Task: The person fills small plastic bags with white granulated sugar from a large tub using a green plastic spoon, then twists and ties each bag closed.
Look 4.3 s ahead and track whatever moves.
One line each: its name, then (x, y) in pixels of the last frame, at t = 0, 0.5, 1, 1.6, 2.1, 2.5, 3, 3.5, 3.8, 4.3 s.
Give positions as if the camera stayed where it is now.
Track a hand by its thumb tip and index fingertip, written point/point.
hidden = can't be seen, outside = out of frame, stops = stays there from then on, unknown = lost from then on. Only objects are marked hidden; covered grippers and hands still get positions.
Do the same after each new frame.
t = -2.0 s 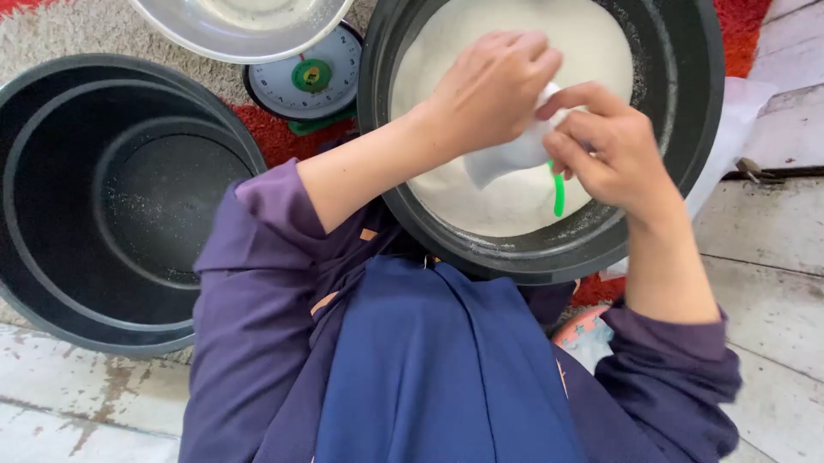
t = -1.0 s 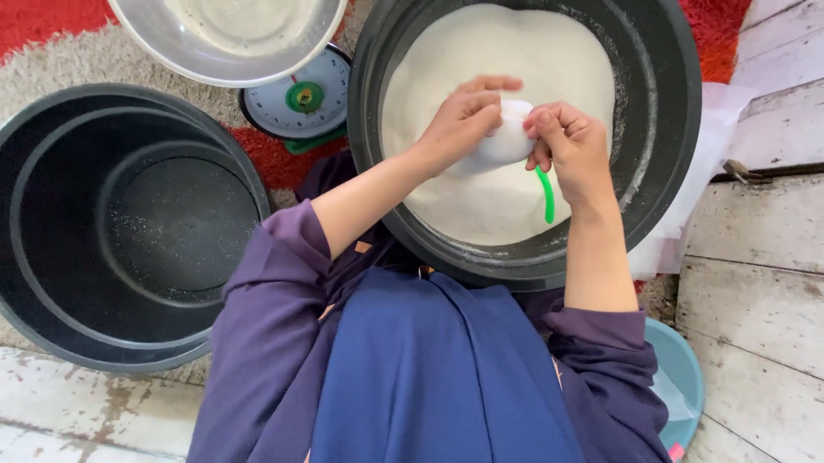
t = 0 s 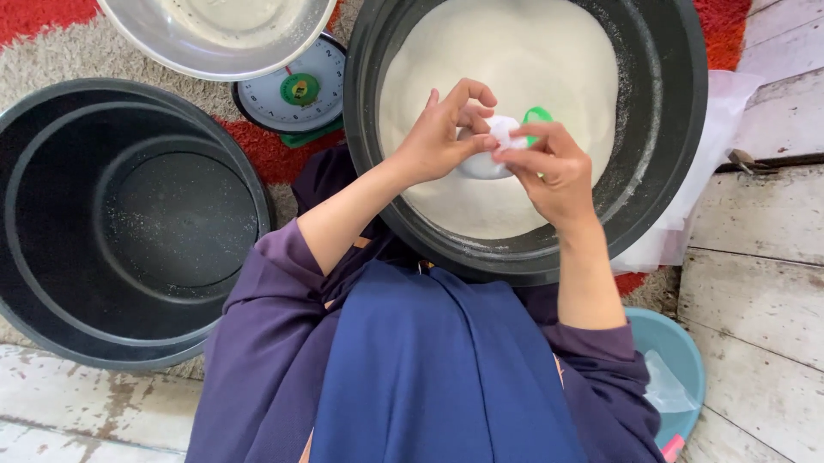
plastic bag filled with sugar: (492, 148) (489, 150) (492, 151) (498, 145) (489, 150) (487, 146) (486, 137) (480, 138) (479, 132) (481, 129)
left hand: (498, 142)/(492, 105) (491, 156)/(502, 103) (490, 158)/(504, 100) (493, 145)/(488, 145) (489, 154)/(487, 137) (488, 141)/(485, 144) (475, 146)/(457, 155) (471, 152)/(449, 159) (473, 140)/(461, 149) (473, 144)/(459, 156)
right hand: (505, 153)/(495, 154) (511, 145)/(503, 148) (502, 143)/(499, 144) (496, 146)/(497, 150) (504, 147)/(498, 156) (498, 149)/(496, 141) (502, 123)/(503, 119) (494, 135)/(489, 108) (499, 111)/(489, 118) (500, 105)/(495, 111)

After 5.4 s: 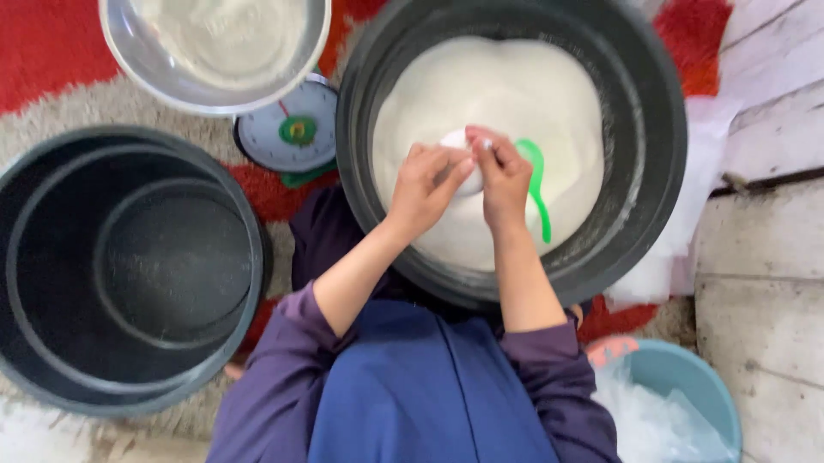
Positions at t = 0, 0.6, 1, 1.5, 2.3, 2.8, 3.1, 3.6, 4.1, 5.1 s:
plastic bag filled with sugar: (463, 157) (466, 186) (474, 184) (468, 172) (465, 180) (469, 176) (473, 178) (471, 161) (524, 84) (577, 104)
left hand: (474, 168)/(474, 167) (457, 170)/(453, 148) (464, 187)/(464, 157) (464, 171)/(452, 187) (461, 176)/(472, 173) (470, 176)/(471, 173) (471, 183)/(472, 177) (487, 200)/(453, 128) (518, 90)/(485, 60) (558, 176)/(538, 96)
right hand: (479, 141)/(472, 137) (469, 177)/(465, 175) (475, 163)/(481, 158) (471, 170)/(468, 166) (477, 172)/(473, 179) (481, 163)/(489, 151) (484, 157)/(489, 149) (531, 168)/(503, 137) (581, 144)/(614, 131) (625, 121)/(585, 95)

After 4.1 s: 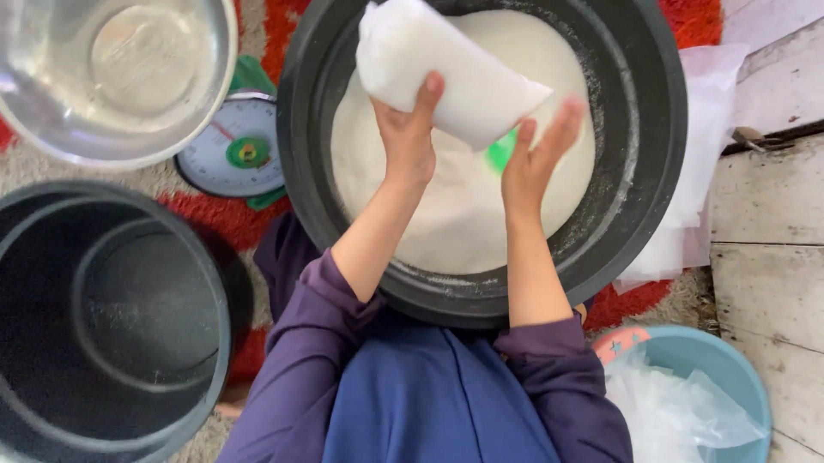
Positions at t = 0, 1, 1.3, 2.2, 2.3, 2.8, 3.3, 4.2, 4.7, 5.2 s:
plastic bag filled with sugar: (444, 73) (519, 82) (567, 103) (457, 111) (457, 105) (426, 97) (459, 122) (43, 323) (134, 303) (166, 263)
left hand: (434, 84)/(399, 53) (509, 167)/(471, 79) (479, 139)/(474, 107) (495, 172)/(420, 104) (490, 171)/(410, 97) (463, 151)/(384, 99) (478, 177)/(396, 96) outside (113, 286)/(112, 301) (99, 247)/(109, 255)
right hand: (530, 124)/(567, 102) (572, 92)/(525, 69) (555, 106)/(521, 87) (536, 115)/(481, 89) (528, 117)/(476, 92) (526, 87)/(518, 107) (488, 105)/(503, 80) (478, 122)/(484, 95) (527, 100)/(534, 82) (759, 139)/(768, 136)

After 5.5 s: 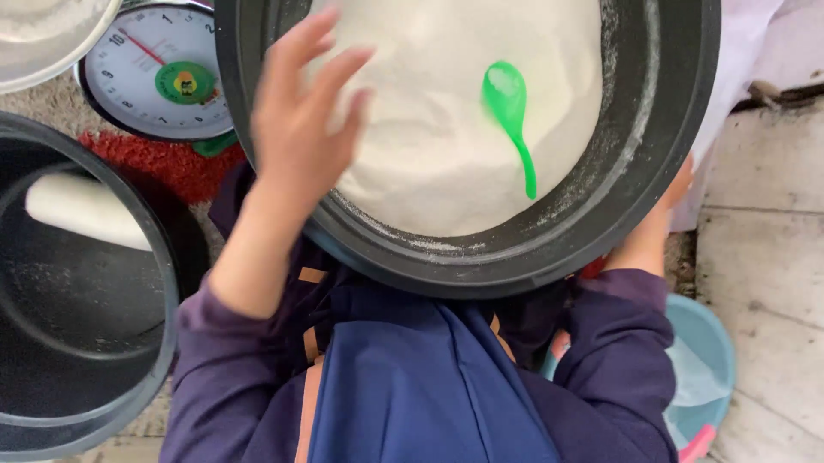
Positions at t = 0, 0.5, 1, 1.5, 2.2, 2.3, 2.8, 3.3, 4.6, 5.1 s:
green plastic spoon: (507, 108) (507, 108) (507, 108) (507, 108) (507, 108) (504, 106) (519, 57) (547, 10) (466, 30) (459, 29)
clear plastic bag: hidden hidden (817, 126) (614, 47) outside outside outside outside (352, 24) (354, 25)
left hand: (363, 83)/(367, 50) (445, 38)/(456, 6) (478, 51)/(486, 29) (472, 21)/outside outside outside (401, 18)/outside (376, 15)/outside (443, 43)/outside (440, 40)/outside
right hand: (684, 146)/(707, 140) (710, 148)/(699, 153) outside (703, 62)/(678, 47) (512, 90)/(529, 97) (507, 125)/(529, 120) (543, 98)/(550, 82) (560, 58)/(555, 33) (498, 81)/(490, 53) (483, 92)/(487, 54)

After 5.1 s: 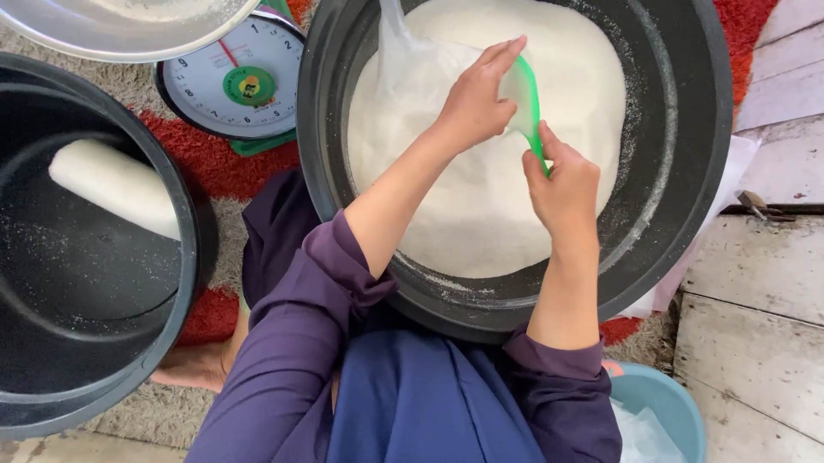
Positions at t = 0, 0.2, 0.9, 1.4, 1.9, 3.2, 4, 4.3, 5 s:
green plastic spoon: (525, 103) (512, 88) (605, 104) (579, 72) (539, 60) (573, 30) (588, 34) (602, 31) (565, 98)
left hand: (497, 104)/(521, 43) (487, 93)/(498, 30) (489, 104)/(528, 41) (475, 93)/(494, 32) (482, 89)/(494, 24) (483, 93)/(509, 43) (477, 105)/(522, 57) (470, 100)/(506, 45) (479, 105)/(504, 48)
right hand: (531, 159)/(541, 127) (520, 152)/(530, 115) (597, 145)/(603, 130) (594, 129)/(590, 106) (548, 131)/(558, 101) (552, 91)/(550, 96) (550, 108)/(559, 100) (569, 101)/(575, 93) (572, 132)/(567, 122)

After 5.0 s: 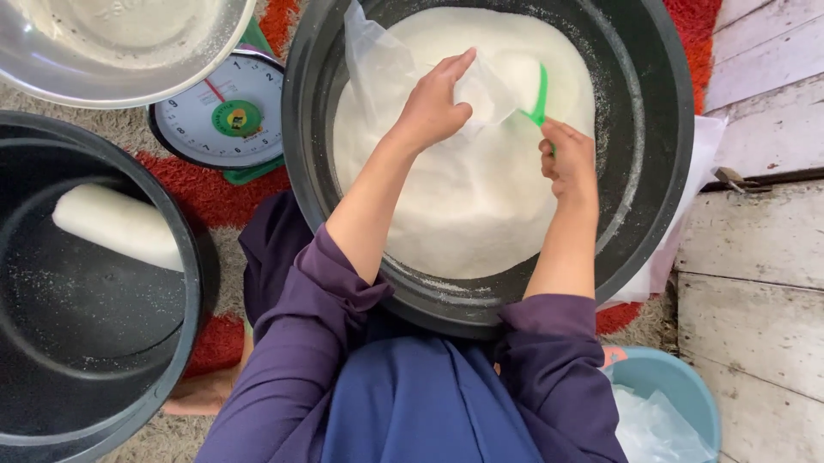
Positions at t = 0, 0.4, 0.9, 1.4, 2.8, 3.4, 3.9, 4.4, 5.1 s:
green plastic spoon: (530, 93) (543, 67) (526, 70) (519, 74) (560, 32) (530, 48) (540, 108) (561, 52) (530, 57)
clear plastic bag: (407, 82) (403, 82) (400, 83) (399, 83) (415, 78) (416, 72) (436, 63) (424, 64) (419, 63)
left hand: (456, 110)/(473, 54) (455, 106)/(468, 54) (454, 105)/(465, 52) (454, 105)/(463, 54) (455, 102)/(478, 98) (460, 104)/(481, 59) (464, 107)/(489, 64) (462, 106)/(489, 60) (464, 95)/(472, 53)
right hand: (547, 127)/(542, 118) (561, 122)/(559, 105) (551, 131)/(552, 106) (545, 137)/(551, 108) (526, 111)/(533, 116) (529, 109)/(529, 109) (551, 136)/(546, 141) (577, 115)/(580, 102) (554, 122)/(563, 100)

